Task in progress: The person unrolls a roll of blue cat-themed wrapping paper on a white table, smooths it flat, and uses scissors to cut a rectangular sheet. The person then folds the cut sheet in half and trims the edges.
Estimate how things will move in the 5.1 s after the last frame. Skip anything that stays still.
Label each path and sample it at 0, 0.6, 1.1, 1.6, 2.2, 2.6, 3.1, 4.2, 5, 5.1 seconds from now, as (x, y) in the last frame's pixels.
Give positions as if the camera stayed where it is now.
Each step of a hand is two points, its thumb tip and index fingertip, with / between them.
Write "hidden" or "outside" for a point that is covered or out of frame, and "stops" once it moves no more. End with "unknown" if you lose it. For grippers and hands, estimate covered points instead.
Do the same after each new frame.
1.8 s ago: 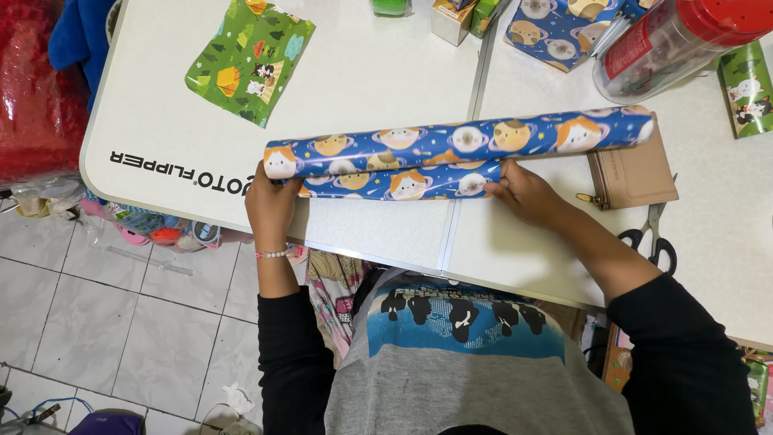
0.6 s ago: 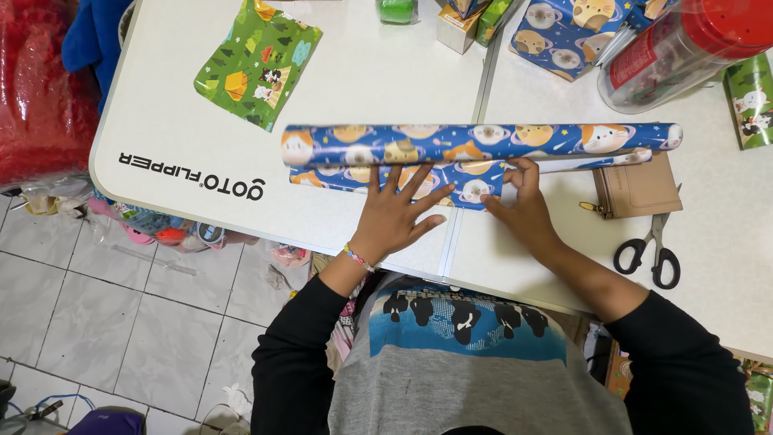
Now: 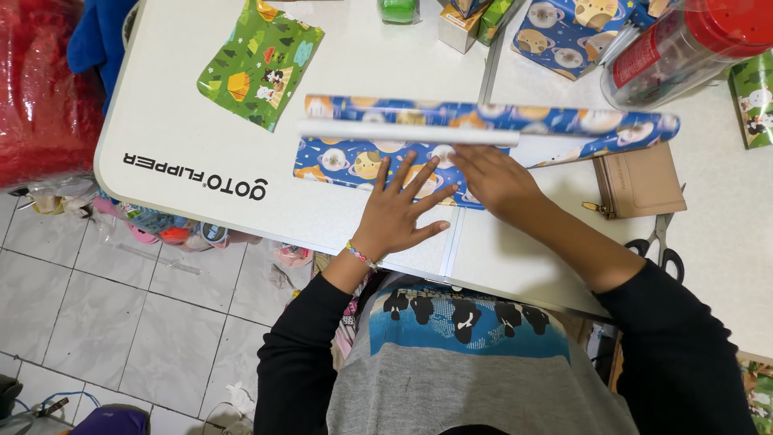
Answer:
blue cat-print wrapping paper roll: (471, 133) (472, 123) (473, 127) (471, 121) (463, 108) (459, 101) (453, 110) (455, 109) (455, 96) (458, 93)
left hand: (451, 226)/(458, 188) (451, 224)/(453, 190) (449, 216)/(452, 193) (443, 183)/(453, 143) (426, 194)/(437, 150) (436, 151)/(436, 113) (435, 139)/(431, 92) (457, 204)/(474, 162) (462, 210)/(477, 175) (469, 217)/(481, 182)
right hand: (474, 184)/(455, 156) (423, 141)/(411, 115) (525, 127)/(531, 110) (530, 141)/(518, 119) (518, 106)/(501, 76) (474, 96)/(475, 61) (444, 87)/(452, 64) (460, 77)/(452, 67) (417, 75)/(421, 53) (404, 67)/(403, 53)

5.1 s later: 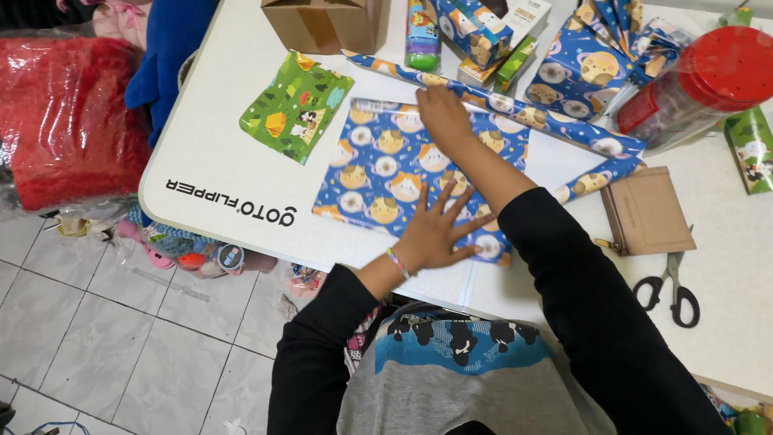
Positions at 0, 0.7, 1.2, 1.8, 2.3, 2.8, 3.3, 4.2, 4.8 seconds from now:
left hand: (481, 251)/(492, 218) (455, 250)/(477, 234) (454, 265)/(473, 244) (407, 245)/(434, 224) (387, 242)/(400, 220) (368, 203)/(370, 196) (377, 172)/(382, 172) (411, 231)/(396, 210) (459, 258)/(473, 245)
right hand: (421, 111)/(421, 99) (402, 122)/(392, 112) (395, 116)/(386, 105) (383, 134)/(387, 119) (387, 124)/(378, 100) (384, 127)/(383, 105) stops

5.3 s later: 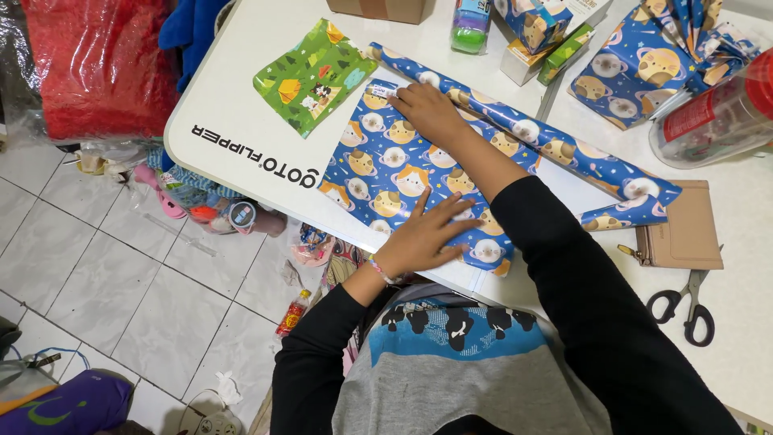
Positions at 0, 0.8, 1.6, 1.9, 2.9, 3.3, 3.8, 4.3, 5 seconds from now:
blue cat-print wrapping paper roll: (498, 143) (488, 153) (489, 153) (488, 153) (488, 157) (485, 155) (476, 175) (473, 190) (472, 192)
left hand: (464, 243)/(477, 222) (408, 195)/(385, 156) (405, 193)/(382, 155) (405, 195)/(383, 155) (424, 226)/(430, 194) (447, 253)/(427, 201) (440, 251)/(418, 200) (438, 251)/(426, 192) (434, 263)/(426, 194)
right hand: (408, 123)/(391, 99) (399, 111)/(393, 88) (399, 114)/(388, 87) (399, 115)/(390, 90) (399, 114)/(388, 85) (394, 107)/(386, 80) (437, 224)/(430, 205) (445, 280)/(431, 233) (453, 283)/(440, 272)

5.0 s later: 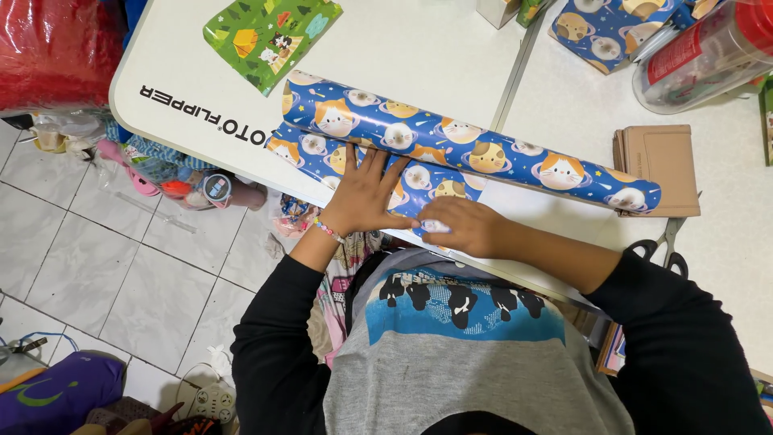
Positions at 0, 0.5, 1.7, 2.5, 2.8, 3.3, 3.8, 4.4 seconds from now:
blue cat-print wrapping paper roll: (453, 147) (457, 149) (436, 171) (502, 155) (508, 157) (512, 163) (542, 137) (532, 159)
left hand: (417, 225)/(404, 154) (418, 229)/(405, 152) (347, 199)/(344, 129) (382, 183)/(364, 125) (372, 174)/(364, 112) (349, 158)/(350, 83) (395, 158)/(380, 166) (488, 199)/(499, 184)
right hand: (438, 244)/(424, 234) (447, 244)/(420, 238) (445, 249)/(422, 242) (527, 226)/(498, 222) (532, 222)/(505, 220) (529, 224)/(506, 219) (525, 222)/(507, 217) (530, 210)/(510, 200)

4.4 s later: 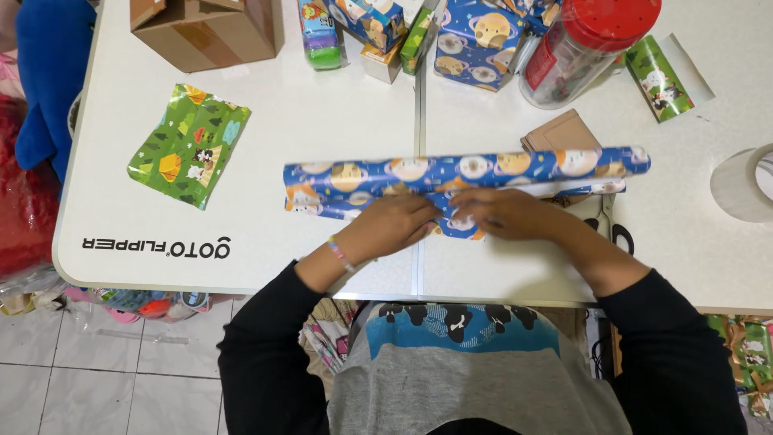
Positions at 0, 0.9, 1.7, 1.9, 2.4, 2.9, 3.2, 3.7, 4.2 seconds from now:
blue cat-print wrapping paper roll: (459, 176) (429, 166) (405, 180) (405, 187) (393, 185) (380, 177) (379, 178) (384, 162) (380, 147)
tan zip wallet: (562, 137) (562, 137) (562, 137) (562, 137) (569, 151) (611, 145) (543, 137) (396, 203) (391, 197)
left hand: (433, 226)/(439, 208) (397, 241)/(396, 168) (384, 241)/(368, 182) (376, 222)/(363, 181) (363, 208)/(344, 190) (387, 229)/(362, 165) (384, 237)/(346, 154) (349, 190)/(358, 173) (347, 152)/(350, 116)
right hand: (476, 221)/(455, 218) (453, 197)/(476, 127) (437, 242)/(415, 197) (437, 243)/(415, 214) (557, 165)/(567, 154) (612, 155)/(648, 127) (564, 155)/(578, 131) (404, 204)/(408, 174) (409, 230)/(403, 167)

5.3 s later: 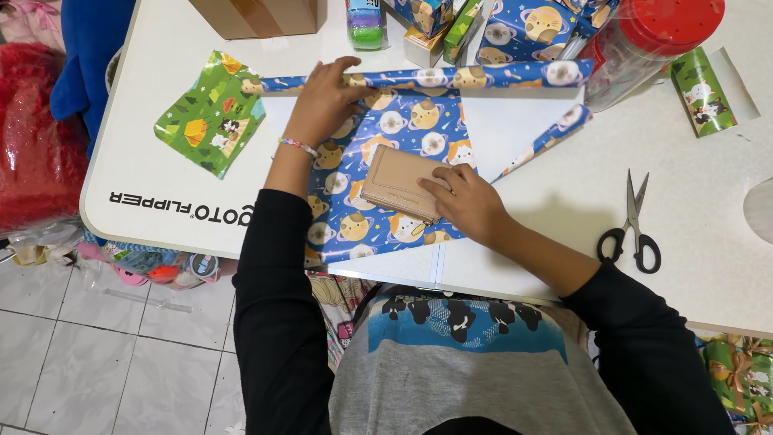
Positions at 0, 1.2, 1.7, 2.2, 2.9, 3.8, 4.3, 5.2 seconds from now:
blue cat-print wrapping paper roll: (411, 123) (413, 162) (415, 167) (410, 169) (415, 189) (411, 181) (416, 181) (409, 184)
tan zip wallet: (406, 184) (420, 202) (438, 204) hidden hidden hidden hidden hidden
left hand: (359, 111)/(374, 93) (373, 205)/(372, 203) (390, 225)/(401, 196) (388, 230)/(408, 207) (403, 260)/(422, 238) (360, 269)/(385, 242) (358, 269)/(382, 242) (370, 257)/(370, 250)
right hand: (437, 204)/(418, 178) (454, 203)/(446, 182) (460, 204)/(465, 189) (484, 235)/(485, 226) (482, 242)/(455, 235) (468, 237)/(449, 230) (474, 246)/(462, 241) (611, 253)/(649, 223)

